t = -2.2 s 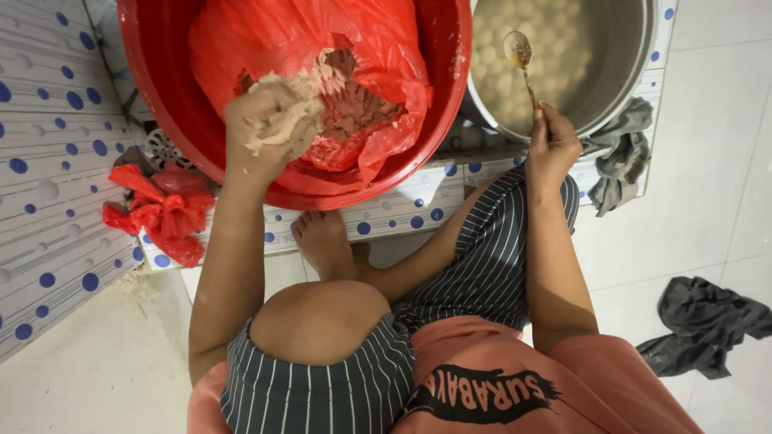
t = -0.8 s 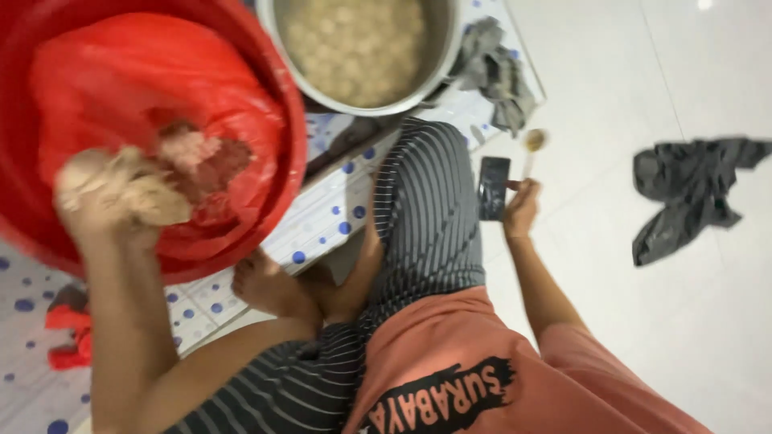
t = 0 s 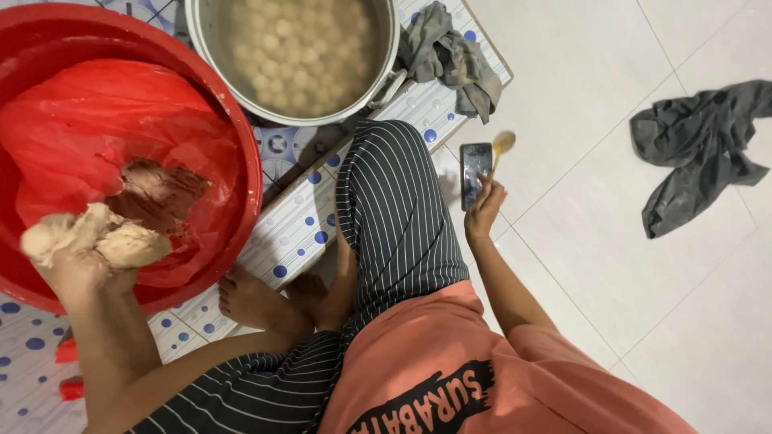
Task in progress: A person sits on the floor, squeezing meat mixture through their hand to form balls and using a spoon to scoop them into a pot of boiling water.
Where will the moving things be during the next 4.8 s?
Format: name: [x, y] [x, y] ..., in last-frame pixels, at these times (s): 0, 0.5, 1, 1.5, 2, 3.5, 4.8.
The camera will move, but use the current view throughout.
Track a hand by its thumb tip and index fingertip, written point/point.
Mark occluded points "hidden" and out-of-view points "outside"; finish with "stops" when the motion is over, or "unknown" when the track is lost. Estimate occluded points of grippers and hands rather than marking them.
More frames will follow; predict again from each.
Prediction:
gold spoon: [499, 152] [320, 155] [509, 135] [505, 142] [508, 142] [406, 53] [108, 174]
handful of meat mixture: [103, 237] [104, 221] [98, 218] [104, 215] [113, 213] [87, 193] [66, 198]
left hand: [104, 211]/[75, 226] [97, 188]/[69, 200] [97, 185]/[65, 207] [104, 185]/[77, 208] [112, 186]/[87, 204] [131, 173]/[104, 162] [101, 178]/[72, 170]
right hand: [489, 186]/[482, 176] [353, 192]/[345, 188] [491, 162]/[495, 174] [463, 173]/[493, 173] [465, 172]/[492, 172] [419, 119]/[413, 115] [186, 196]/[157, 185]

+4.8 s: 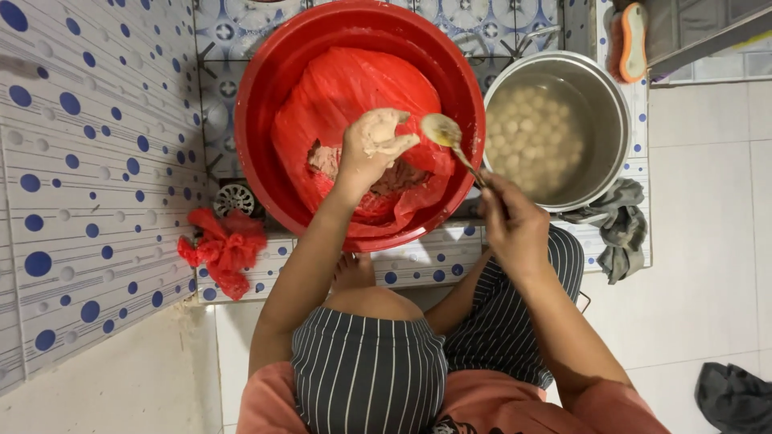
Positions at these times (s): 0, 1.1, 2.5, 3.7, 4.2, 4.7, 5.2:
gold spoon: [454, 145] [530, 155] [593, 383] [502, 388] [603, 254] [489, 173] [434, 141]
handful of meat mixture: [384, 133] [380, 161] hidden [441, 297] [376, 213] [363, 150] [365, 162]
left hand: [419, 138]/[404, 121] [390, 161]/[387, 160] [531, 183]/[544, 196] [443, 286]/[459, 258] [380, 172]/[379, 194] [369, 163]/[365, 158] [394, 159]/[371, 167]
right hand: [484, 191]/[478, 173] [548, 181]/[543, 173] outside/[607, 417] [561, 413]/[546, 423] [636, 307]/[630, 289] [535, 215]/[527, 203] [472, 177]/[462, 168]

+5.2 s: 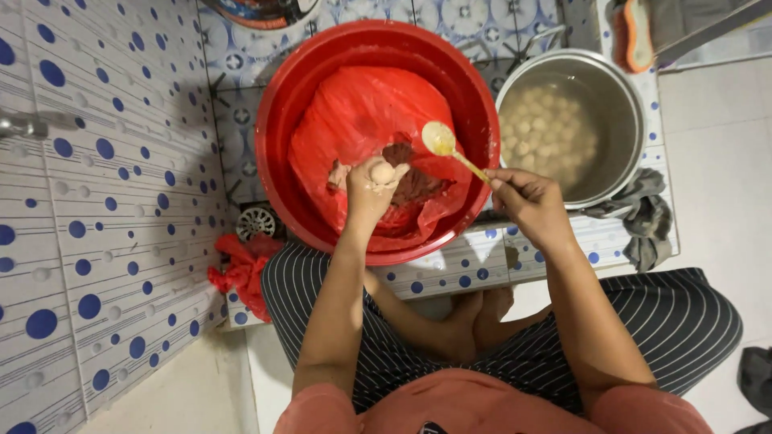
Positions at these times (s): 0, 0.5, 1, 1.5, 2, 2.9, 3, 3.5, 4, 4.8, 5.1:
gold spoon: [452, 151] [457, 152] [445, 153] [414, 171] [456, 177] [548, 153] [547, 137] [575, 115] [553, 122] [469, 138] [463, 139]
meatball: [381, 172] [382, 171] [388, 167] [387, 174] [443, 165] hidden hidden hidden hidden hidden hidden
left hand: [412, 170]/[390, 180] [407, 169]/[397, 174] [415, 171]/[403, 163] [413, 177]/[407, 171] [390, 191]/[390, 185] [379, 183]/[375, 182] [385, 187]/[380, 183] [381, 176]/[376, 180] [402, 169]/[400, 163] [403, 154]/[398, 151] [419, 168]/[401, 176]
right hand: [493, 182]/[483, 174] [497, 185]/[487, 175] [483, 193]/[471, 181] [457, 210]/[444, 200] [494, 209]/[486, 202] [569, 180]/[560, 171] [572, 171]/[563, 162] [596, 154]/[590, 146] [577, 160]/[570, 151] [508, 173]/[501, 163] [501, 173]/[492, 165]

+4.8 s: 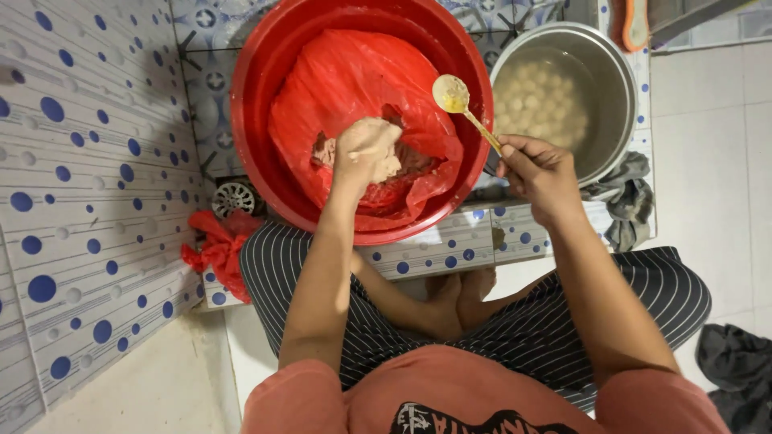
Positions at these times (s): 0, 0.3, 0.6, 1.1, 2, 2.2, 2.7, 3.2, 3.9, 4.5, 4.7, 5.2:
gold spoon: [464, 110] [458, 111] [461, 116] [454, 118] [432, 134] [423, 139] [421, 166] [526, 137] [430, 190] [442, 176] [457, 161] [454, 155]
meatball: hidden hidden hidden hidden [385, 143] [385, 147] [404, 156] [515, 125] hidden hidden hidden hidden
left hand: [393, 126]/[388, 123] [410, 142]/[391, 150] [403, 137]/[399, 129] [403, 138]/[396, 138] [412, 149]/[399, 146] [421, 149]/[401, 152] [396, 163]/[397, 154] [396, 151]/[387, 154] [362, 117]/[363, 151] [408, 143]/[396, 140] [398, 147]/[388, 143] [411, 151]/[408, 140]
right hand: [504, 149]/[497, 138] [497, 149]/[487, 140] [499, 153]/[492, 143] [492, 155]/[484, 142] [475, 175]/[463, 164] [471, 179]/[457, 171] [460, 189]/[448, 185] [545, 165]/[540, 156] [460, 207]/[450, 204] [480, 201]/[468, 191] [492, 186]/[480, 179] [490, 181]/[479, 174]

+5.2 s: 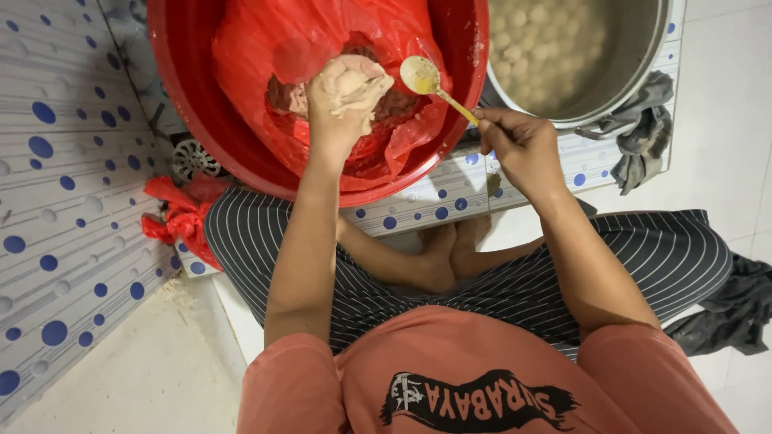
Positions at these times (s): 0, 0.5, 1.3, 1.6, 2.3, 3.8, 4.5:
gold spoon: [438, 90] [439, 88] [439, 86] [439, 84] [397, 82] [413, 124] [438, 100]
left hand: [385, 88]/[378, 74] [379, 76]/[372, 74] [391, 85]/[378, 67] [381, 81]/[363, 97] [396, 91]/[380, 81] [347, 53]/[357, 65] [376, 74]/[360, 77]
right hand: [482, 121]/[469, 113] [484, 118]/[473, 113] [483, 118]/[471, 114] [484, 118]/[473, 111] [460, 131]/[444, 114] [452, 147]/[432, 138] [482, 125]/[467, 118]

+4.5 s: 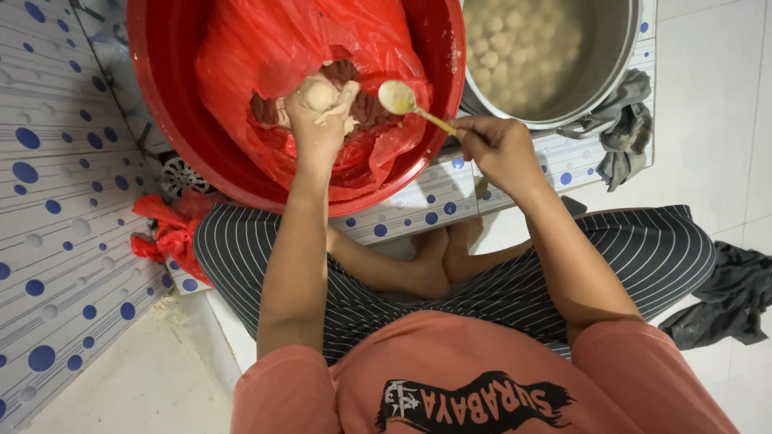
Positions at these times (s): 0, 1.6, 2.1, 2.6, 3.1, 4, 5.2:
gold spoon: [416, 110] [421, 82] [412, 78] [379, 95] [376, 120] [543, 79] [485, 63]
handful of meat mixture: [326, 102] [333, 108] [332, 110] [349, 109] [348, 119] [329, 96] [304, 103]
meatball: [318, 94] hidden [330, 105] [347, 103] [354, 112] hidden hidden
left hand: [355, 87]/[339, 91] [339, 85]/[326, 100] [366, 107]/[351, 115] [387, 112]/[368, 95] [369, 120]/[364, 110] [339, 95]/[333, 101] [315, 81]/[306, 78]
right hand: [461, 132]/[446, 125] [467, 113]/[453, 109] [463, 117]/[451, 106] [447, 140]/[429, 123] [426, 150]/[411, 143] [562, 109]/[558, 102] [554, 133]/[542, 122]

